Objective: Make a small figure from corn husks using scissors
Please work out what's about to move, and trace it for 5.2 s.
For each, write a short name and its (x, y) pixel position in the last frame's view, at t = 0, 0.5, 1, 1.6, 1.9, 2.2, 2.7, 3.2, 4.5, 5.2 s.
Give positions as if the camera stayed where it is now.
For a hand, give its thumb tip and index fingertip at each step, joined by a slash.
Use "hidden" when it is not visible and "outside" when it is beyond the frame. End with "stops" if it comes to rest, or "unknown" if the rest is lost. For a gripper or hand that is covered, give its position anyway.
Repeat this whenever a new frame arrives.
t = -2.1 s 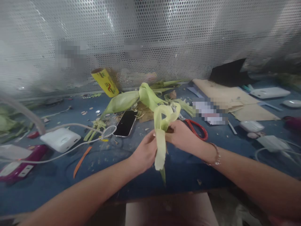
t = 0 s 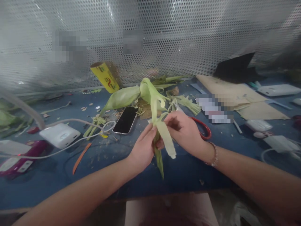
left hand: (160, 127)/(161, 131) (158, 132)/(158, 132) (160, 130)/(160, 135) (159, 130)/(160, 130) (158, 127)/(160, 129) (161, 130)/(162, 131) stops
right hand: (162, 127)/(164, 124) (162, 127)/(157, 133) (162, 128)/(160, 131) (160, 129)/(159, 135) (164, 127)/(161, 131) (163, 127)/(166, 133) (162, 127)/(163, 131) (162, 126)/(164, 129) (164, 129)/(161, 131) (163, 130)/(168, 138)

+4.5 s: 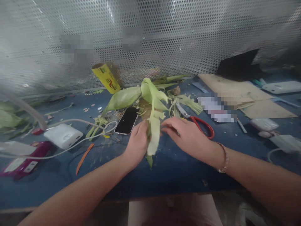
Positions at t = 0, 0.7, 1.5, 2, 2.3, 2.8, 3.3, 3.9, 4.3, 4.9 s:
folded green corn husk bundle: (153, 131) (153, 132) (171, 125) (164, 128) (163, 131) (164, 135) (168, 134) (166, 134) (155, 131) (156, 130)
right hand: (166, 129)/(163, 131) (165, 130)/(170, 139) (179, 112)/(182, 121) (172, 120)/(175, 128) (169, 121)/(173, 128) (168, 123)/(171, 130) (167, 123)/(170, 130) (167, 123)/(169, 130) (164, 129)/(169, 137) (168, 127)/(172, 134)

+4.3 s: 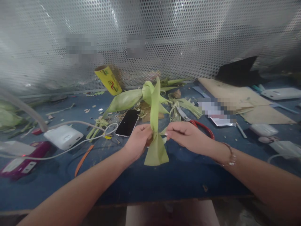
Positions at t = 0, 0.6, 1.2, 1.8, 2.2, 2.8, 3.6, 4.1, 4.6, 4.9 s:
folded green corn husk bundle: (156, 134) (157, 133) (159, 133) (159, 136) (158, 135) (160, 136) (162, 136) (161, 139) (161, 139) (160, 137)
left hand: (157, 128)/(146, 137) (159, 129)/(145, 140) (158, 129)/(153, 139) (158, 134)/(153, 140) (159, 135)/(155, 137) (158, 136)/(161, 136) (160, 134)/(160, 133) (160, 136)/(160, 136) (161, 135)/(162, 137) (160, 131)/(161, 134)
right hand: (165, 133)/(169, 140) (169, 130)/(173, 137) (169, 131)/(172, 137) (164, 129)/(160, 129) (166, 128)/(168, 137) (173, 132)/(165, 129) (171, 129)/(166, 133) (172, 133)/(161, 136) (171, 129)/(161, 128) (167, 131)/(165, 134)

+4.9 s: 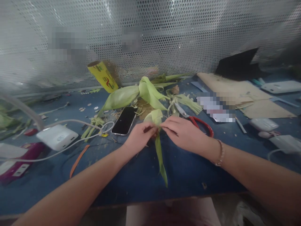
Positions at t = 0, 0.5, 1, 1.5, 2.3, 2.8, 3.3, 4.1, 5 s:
folded green corn husk bundle: (157, 135) (159, 137) (158, 137) (158, 136) (158, 137) (159, 138) stops

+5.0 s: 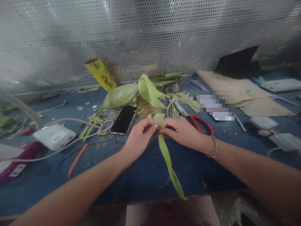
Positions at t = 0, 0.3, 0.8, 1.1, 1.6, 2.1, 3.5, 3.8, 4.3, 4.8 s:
folded green corn husk bundle: (161, 137) (161, 136) (162, 135) (161, 132) (157, 131) (157, 131) (160, 138) (160, 138) stops
left hand: (158, 125)/(157, 129) (158, 125)/(156, 128) (158, 124)/(154, 127) (156, 123)/(153, 127) (156, 122)/(152, 126) (156, 122)/(152, 126) (161, 132)/(159, 132) (160, 131)/(158, 131) (158, 127)/(158, 131) (157, 126)/(156, 129)
right hand: (160, 130)/(165, 134) (161, 128)/(164, 134) (161, 126)/(164, 132) (163, 124)/(166, 130) (164, 123)/(165, 129) (163, 126)/(162, 125) (160, 126)/(161, 129) (161, 127)/(161, 130) (161, 130)/(162, 132) (160, 130)/(159, 133)

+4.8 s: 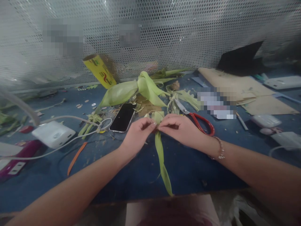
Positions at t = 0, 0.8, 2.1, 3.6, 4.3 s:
folded green corn husk bundle: (158, 136) (158, 137) (158, 137) (162, 137) (165, 136)
left hand: (157, 124)/(156, 128) (158, 127)/(157, 128) (159, 128)/(158, 128) (162, 133)/(165, 135) (161, 132)/(164, 133)
right hand: (160, 128)/(159, 131) (161, 128)/(162, 131) (160, 129)/(163, 132) (166, 131)/(160, 127) (165, 129)/(163, 132)

